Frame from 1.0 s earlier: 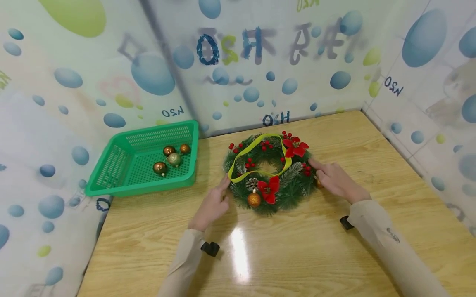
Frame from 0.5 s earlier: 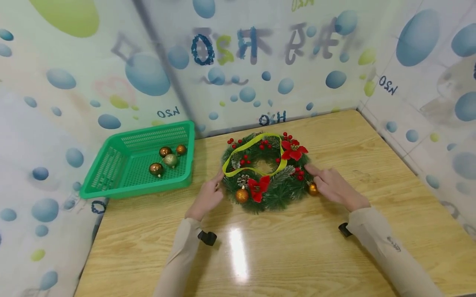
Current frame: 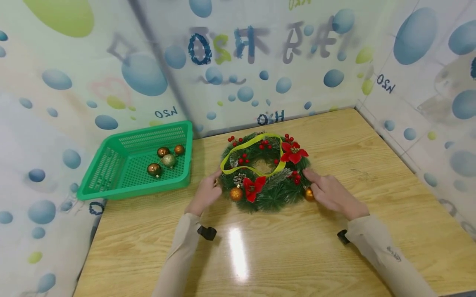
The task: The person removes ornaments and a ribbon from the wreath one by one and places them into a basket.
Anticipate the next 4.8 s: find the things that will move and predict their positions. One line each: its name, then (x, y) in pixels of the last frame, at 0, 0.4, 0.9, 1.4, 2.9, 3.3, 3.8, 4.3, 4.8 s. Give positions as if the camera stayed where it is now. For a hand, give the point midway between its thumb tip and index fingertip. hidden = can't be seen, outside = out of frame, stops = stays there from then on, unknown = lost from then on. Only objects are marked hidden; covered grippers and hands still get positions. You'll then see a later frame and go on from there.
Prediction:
textured orange ball ornament: (236, 194) (232, 193) (230, 189) (230, 188) (230, 176) (224, 171) (214, 166) (195, 164) (174, 162)
shiny orange-gold ball ornament: (309, 195) (308, 199) (306, 203) stops
left hand: (217, 177) (217, 173) (219, 169) (219, 165) (227, 175) (222, 171) (210, 166) (192, 163) (171, 161)
right hand: (304, 176) (303, 182) (303, 186) stops

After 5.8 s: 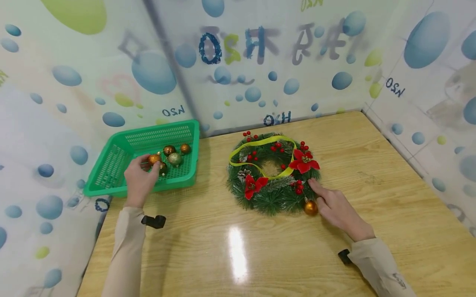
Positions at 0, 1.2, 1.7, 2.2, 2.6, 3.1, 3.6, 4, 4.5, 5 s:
textured orange ball ornament: (154, 159) (187, 171) stops
shiny orange-gold ball ornament: (311, 208) (311, 208) (311, 208) (311, 208) (311, 208) (311, 208) (309, 209) (305, 211) (301, 214) (297, 217)
left hand: (151, 158) (166, 154) (194, 159) (222, 175) (228, 182) (228, 183) (229, 181) (228, 178) (227, 176) (228, 174)
right hand: (310, 188) (310, 188) (309, 187) (309, 187) (309, 187) (310, 187) (308, 188) (306, 192) (304, 197) (302, 201)

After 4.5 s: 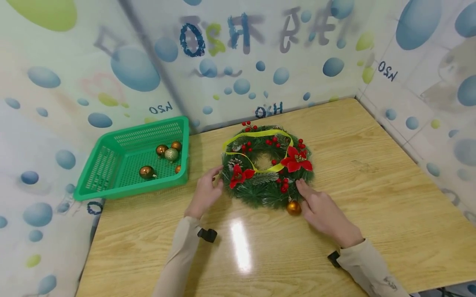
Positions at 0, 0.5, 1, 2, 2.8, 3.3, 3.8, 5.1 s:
shiny orange-gold ball ornament: (294, 208) (290, 211) (289, 211) (285, 211) (275, 213) (266, 213) (260, 214) (259, 213)
yellow-green ribbon: (259, 150) (261, 151) (260, 152) (262, 151) (266, 150) (269, 150) stops
left hand: (219, 173) (219, 170) (217, 188) (227, 191) (224, 183) (222, 177) (222, 175) (228, 196)
right hand: (296, 190) (294, 194) (312, 184) (305, 176) (301, 185) (297, 191) (293, 195) (307, 168)

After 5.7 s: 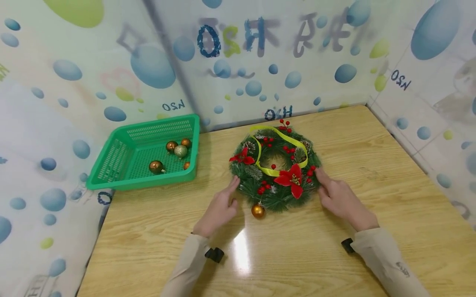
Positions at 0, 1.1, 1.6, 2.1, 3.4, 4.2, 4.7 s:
shiny orange-gold ball ornament: (258, 210) (247, 203) (244, 200) (244, 200) (244, 200) (242, 193) (239, 186)
left hand: (234, 190) (233, 178) (232, 175) (229, 191) (243, 201) (242, 195) (238, 187)
right hand: (315, 177) (313, 186) (310, 189) stops

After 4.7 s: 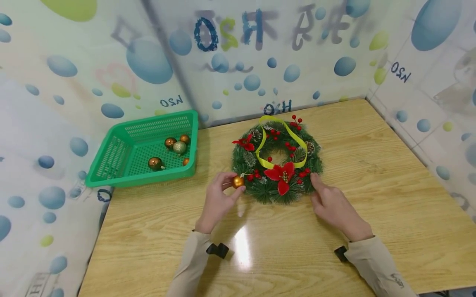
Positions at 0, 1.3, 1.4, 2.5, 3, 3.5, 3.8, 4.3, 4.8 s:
shiny orange-gold ball ornament: (238, 181) (219, 165) (216, 165) (188, 156) (175, 155) (161, 154) (149, 151) (143, 146) (175, 166)
left hand: (238, 183) (218, 165) (216, 164) (185, 156) (175, 156) (159, 155) (147, 151) (141, 146) (136, 146)

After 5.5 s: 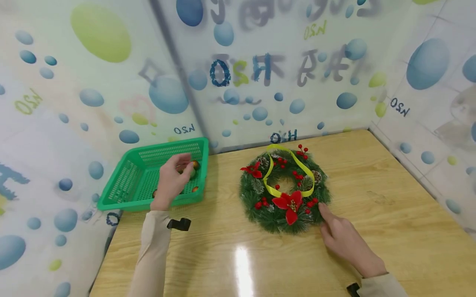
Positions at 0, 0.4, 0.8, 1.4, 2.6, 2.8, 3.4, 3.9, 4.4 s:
yellow-green ribbon: (289, 172) (289, 172) (289, 172) (289, 172) (287, 169) (288, 169) (287, 168) (284, 170) (272, 169)
left hand: (188, 160) (210, 156) (245, 156) (288, 165) (313, 181) (312, 182) (308, 173) (287, 160) (262, 155)

